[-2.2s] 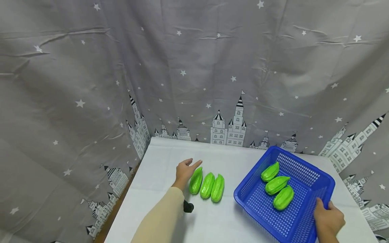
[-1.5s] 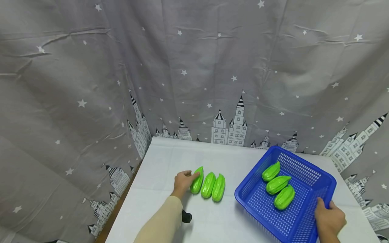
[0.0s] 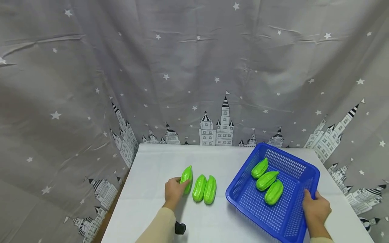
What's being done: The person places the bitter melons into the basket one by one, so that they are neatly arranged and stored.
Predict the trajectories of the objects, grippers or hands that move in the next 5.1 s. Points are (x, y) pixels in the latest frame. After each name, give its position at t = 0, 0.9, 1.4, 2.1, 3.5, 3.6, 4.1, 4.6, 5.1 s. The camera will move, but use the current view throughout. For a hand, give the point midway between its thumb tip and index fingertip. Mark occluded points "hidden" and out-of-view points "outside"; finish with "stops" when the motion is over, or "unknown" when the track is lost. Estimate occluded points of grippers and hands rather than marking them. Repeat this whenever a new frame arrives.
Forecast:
green bitter melon: (187, 180) (187, 178) (187, 179) (192, 172) (242, 169) (245, 172) (252, 189) (251, 191) (250, 194)
left hand: (178, 180) (178, 177) (178, 178) (183, 171) (231, 169) (234, 173) (240, 186) unknown

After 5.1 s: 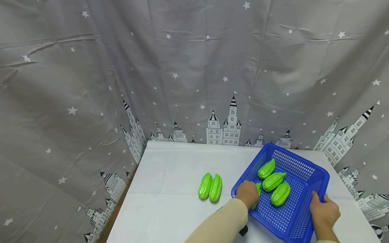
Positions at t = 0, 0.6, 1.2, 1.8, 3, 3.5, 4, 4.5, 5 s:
left hand: (247, 196) (248, 192) (250, 195) (254, 194) (229, 162) (209, 162) (195, 170) (193, 181) (196, 184)

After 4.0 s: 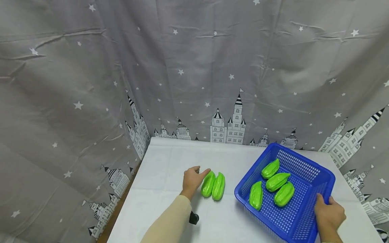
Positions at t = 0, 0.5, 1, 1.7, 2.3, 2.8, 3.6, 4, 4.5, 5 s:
green bitter melon: (208, 184) (208, 184) (208, 184) (205, 178) (205, 173) (210, 169) (225, 168) (234, 166) (251, 167) (266, 186)
left hand: (198, 168) (196, 179) (199, 182) (197, 177) (197, 171) (202, 167) (217, 166) (226, 164) (242, 167) (257, 183)

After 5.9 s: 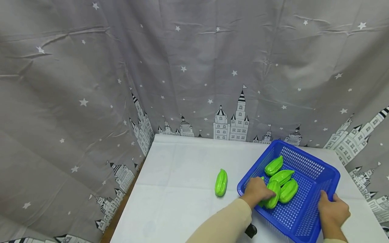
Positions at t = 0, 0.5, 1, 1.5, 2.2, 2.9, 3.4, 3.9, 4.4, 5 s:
left hand: (261, 192) (260, 193) (260, 195) (260, 197) (262, 199) (270, 184) (257, 167) (231, 157) (210, 160) (212, 177)

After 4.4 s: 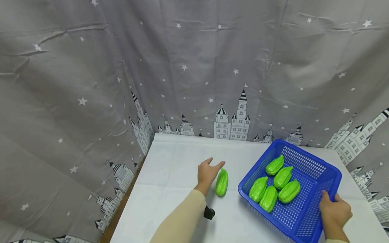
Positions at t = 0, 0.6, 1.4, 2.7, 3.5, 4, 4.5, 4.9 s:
green bitter melon: (222, 183) (222, 182) (231, 164) (254, 165) (281, 191) (286, 206) (287, 211) (286, 211)
left hand: (210, 160) (213, 177) (223, 165) (245, 166) (270, 190) (276, 207) stops

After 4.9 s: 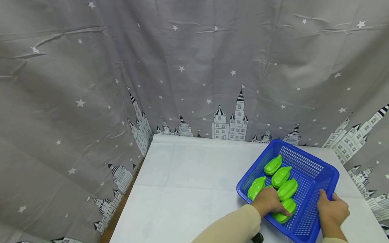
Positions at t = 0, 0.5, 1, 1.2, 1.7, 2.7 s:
left hand: (273, 204) (274, 209) (275, 213) (275, 211) (276, 211) (270, 186)

